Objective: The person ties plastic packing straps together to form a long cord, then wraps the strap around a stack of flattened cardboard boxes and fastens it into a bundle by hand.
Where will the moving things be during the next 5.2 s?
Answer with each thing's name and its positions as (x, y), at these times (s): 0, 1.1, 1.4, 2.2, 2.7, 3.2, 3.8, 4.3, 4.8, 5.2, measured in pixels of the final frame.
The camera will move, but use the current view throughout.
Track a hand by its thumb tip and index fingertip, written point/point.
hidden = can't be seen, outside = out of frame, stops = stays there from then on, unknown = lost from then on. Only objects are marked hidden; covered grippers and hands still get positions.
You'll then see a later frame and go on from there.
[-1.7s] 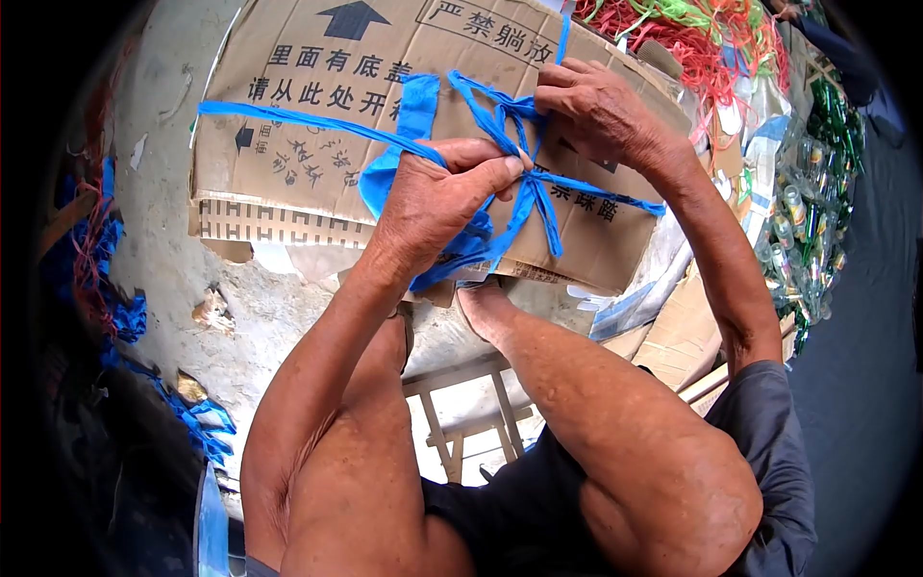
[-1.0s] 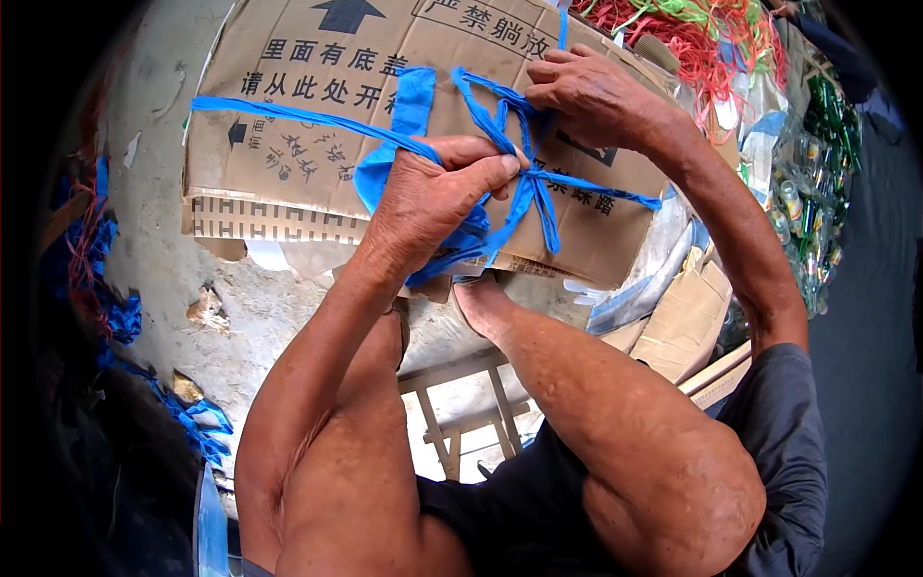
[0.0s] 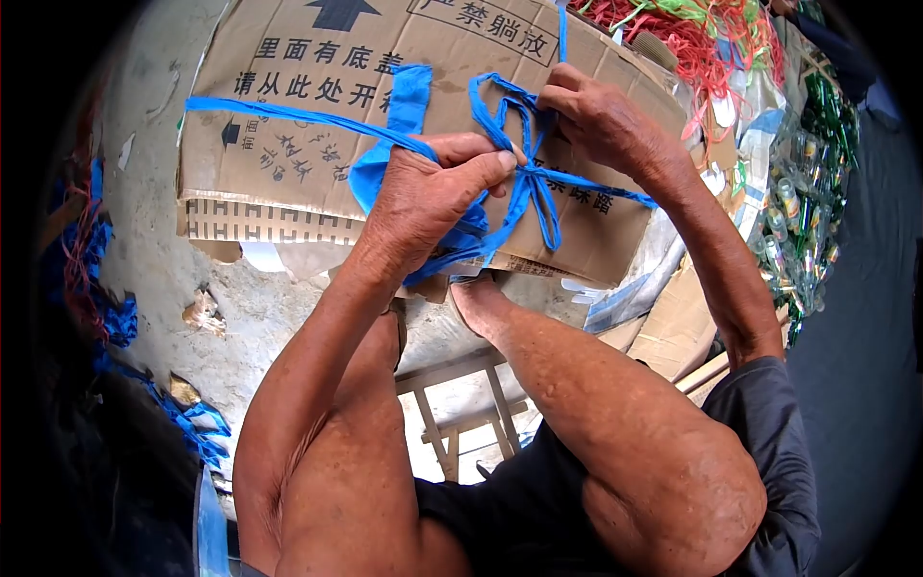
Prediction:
blue plastic packing strap: (519, 164) (545, 159) (546, 179) (534, 170) (560, 184) (563, 187) (565, 193) (573, 187) (415, 97) (403, 102)
left hand: (512, 160)/(520, 161) (553, 108)/(554, 86) (562, 135)/(561, 135) (486, 106)/(488, 85) (476, 114)/(482, 89) (471, 116)/(481, 94) (473, 117)/(484, 94) (472, 116)/(482, 95) (513, 135)/(518, 130) (519, 189)/(512, 177)
right hand: (559, 116)/(545, 105) (853, 222)/(840, 231) (812, 51)/(809, 21) (620, 98)/(595, 116) (699, 152)/(687, 164) (708, 164)/(698, 173) (716, 171)/(708, 180) (769, 151)/(755, 163) (463, 87)/(494, 118) (442, 99)/(479, 123)

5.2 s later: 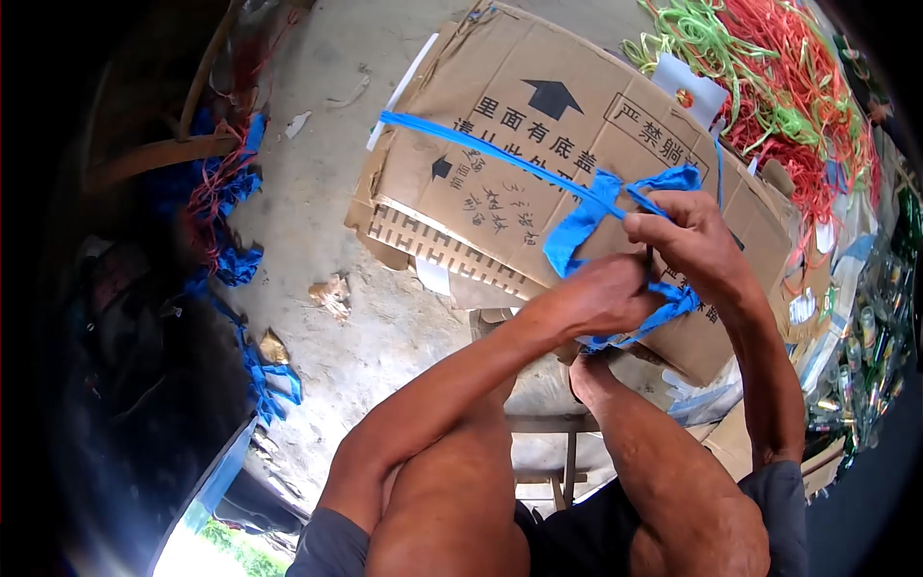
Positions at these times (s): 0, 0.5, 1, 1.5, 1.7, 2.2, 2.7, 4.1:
blue plastic packing strap: (594, 205) (600, 204) (648, 281) (657, 283) (659, 283) (634, 284) (609, 232) (618, 241)
left hand: (658, 296)/(653, 282) (536, 161)/(538, 147) (563, 171)/(540, 172) (608, 157)/(587, 185) (634, 177)/(615, 198) (589, 220)/(576, 179) (619, 178)/(612, 205) (640, 211)/(646, 198)
right hand: (631, 221)/(649, 245) (697, 199)/(703, 229) (801, 191)/(800, 222) (835, 171)/(825, 180) (756, 129)/(726, 157) (562, 179)/(572, 188) (642, 189)/(648, 204) (645, 162)/(621, 195)

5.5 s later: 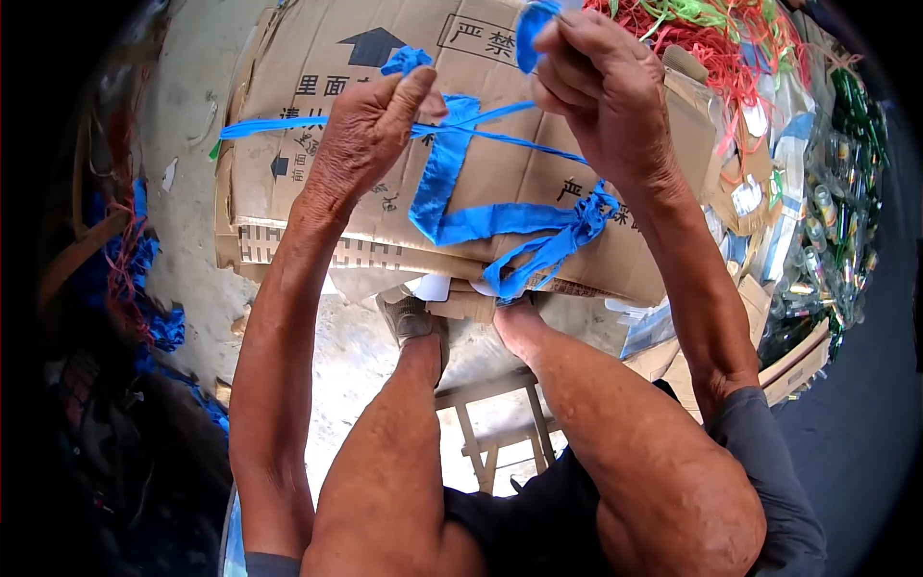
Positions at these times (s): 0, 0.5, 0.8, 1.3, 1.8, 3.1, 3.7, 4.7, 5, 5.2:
blue plastic packing strap: (447, 159) (448, 168) (447, 156) (453, 162) (463, 142) (432, 154) (506, 127) (495, 225) (488, 147) (463, 129)
left hand: (432, 79)/(441, 105) (450, 131)/(440, 140) (455, 135)/(446, 138) (455, 140)/(455, 127) (455, 144)/(452, 135) outside/(456, 13) (473, 108)/(476, 106) (493, 141)/(479, 140) (486, 118)/(480, 138) (481, 109)/(485, 138)
right hand: (577, 25)/(546, 52) (547, 147)/(532, 186) (541, 224)/(545, 235) (468, 113)/(482, 156) (529, 47)/(505, 46) (432, 93)/(431, 83) (486, 43)/(478, 50) (373, 33)/(345, 27) (434, 66)/(424, 47) (500, 111)/(506, 112)

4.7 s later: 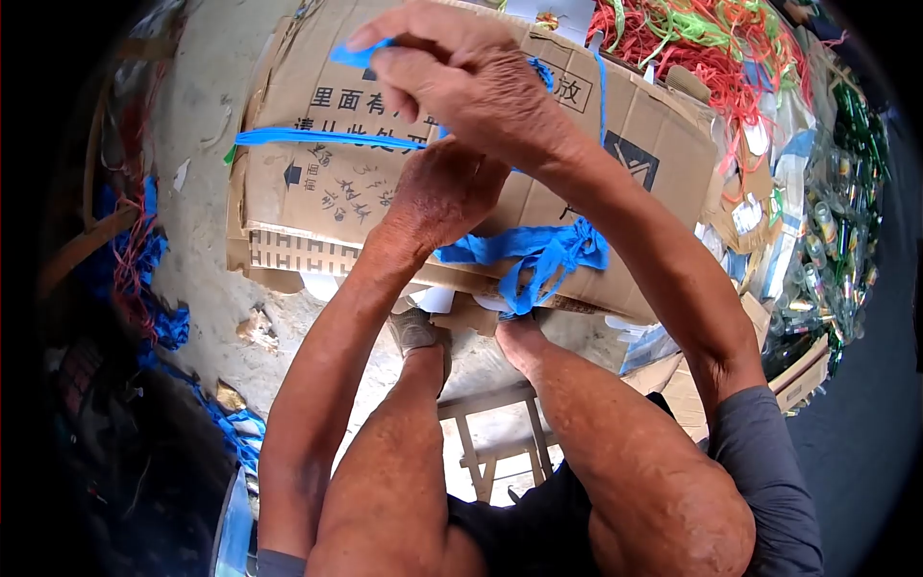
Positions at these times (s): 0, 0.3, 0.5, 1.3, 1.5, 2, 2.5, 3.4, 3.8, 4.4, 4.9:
blue plastic packing strap: (498, 242) (493, 167) (470, 150) (480, 166) (480, 164) (477, 164) (478, 161) (475, 154) (462, 152) (464, 157) (474, 195)
left hand: (498, 161)/(485, 159) (492, 139)/(486, 157) (488, 130)/(490, 158) (479, 150)/(485, 141) (476, 154)/(483, 145) (475, 147)/(481, 136) (474, 140)/(477, 129) (462, 144)/(451, 139) (443, 164)/(434, 164) (444, 184)/(437, 180) (359, 347)/(359, 343)
right hand: (388, 57)/(361, 49) (444, 89)/(435, 69) (505, 133)/(511, 134) (485, 241)/(509, 259) (508, 188)/(511, 184) (493, 149)/(491, 145) (492, 139)/(479, 138) (508, 126)/(519, 121) (533, 137)/(537, 130) (528, 141)/(540, 138) (647, 292)/(646, 284)

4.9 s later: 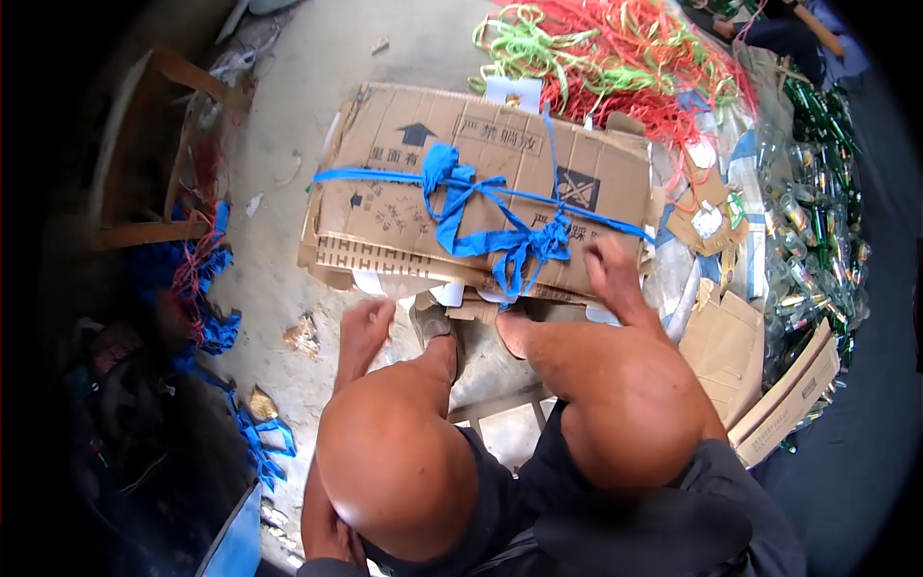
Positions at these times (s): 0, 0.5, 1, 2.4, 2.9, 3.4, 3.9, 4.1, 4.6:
left hand: (393, 306)/(392, 311) (348, 424)/(349, 415) unknown
right hand: (591, 255)/(589, 250) (649, 344)/(646, 338) (684, 472)/(701, 478) (692, 481)/(707, 484) (691, 470)/(711, 480) (686, 470)/(705, 477) (685, 477)/(699, 483) (693, 469)/(705, 469) (705, 480)/(718, 494)

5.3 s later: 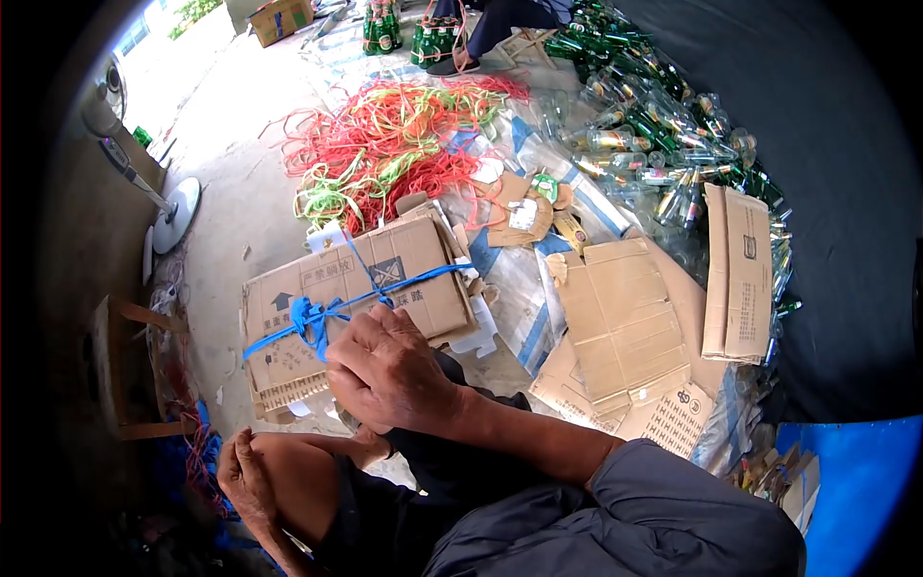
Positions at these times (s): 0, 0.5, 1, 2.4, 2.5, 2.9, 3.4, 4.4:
left hand: (238, 436)/(245, 433) (236, 438)/(246, 433) (235, 437)/(245, 433) (238, 443)/(243, 437) (240, 443)/(246, 438) (257, 443)/(256, 435) (238, 458)/(237, 451) (232, 465)/(230, 459)
right hand: (346, 363)/(346, 361) (346, 367)/(347, 363) (345, 365)/(345, 361) (342, 369)/(336, 362) (340, 369)/(334, 362) (336, 376)/(332, 370) (328, 374)/(323, 368) (324, 379)/(321, 372)

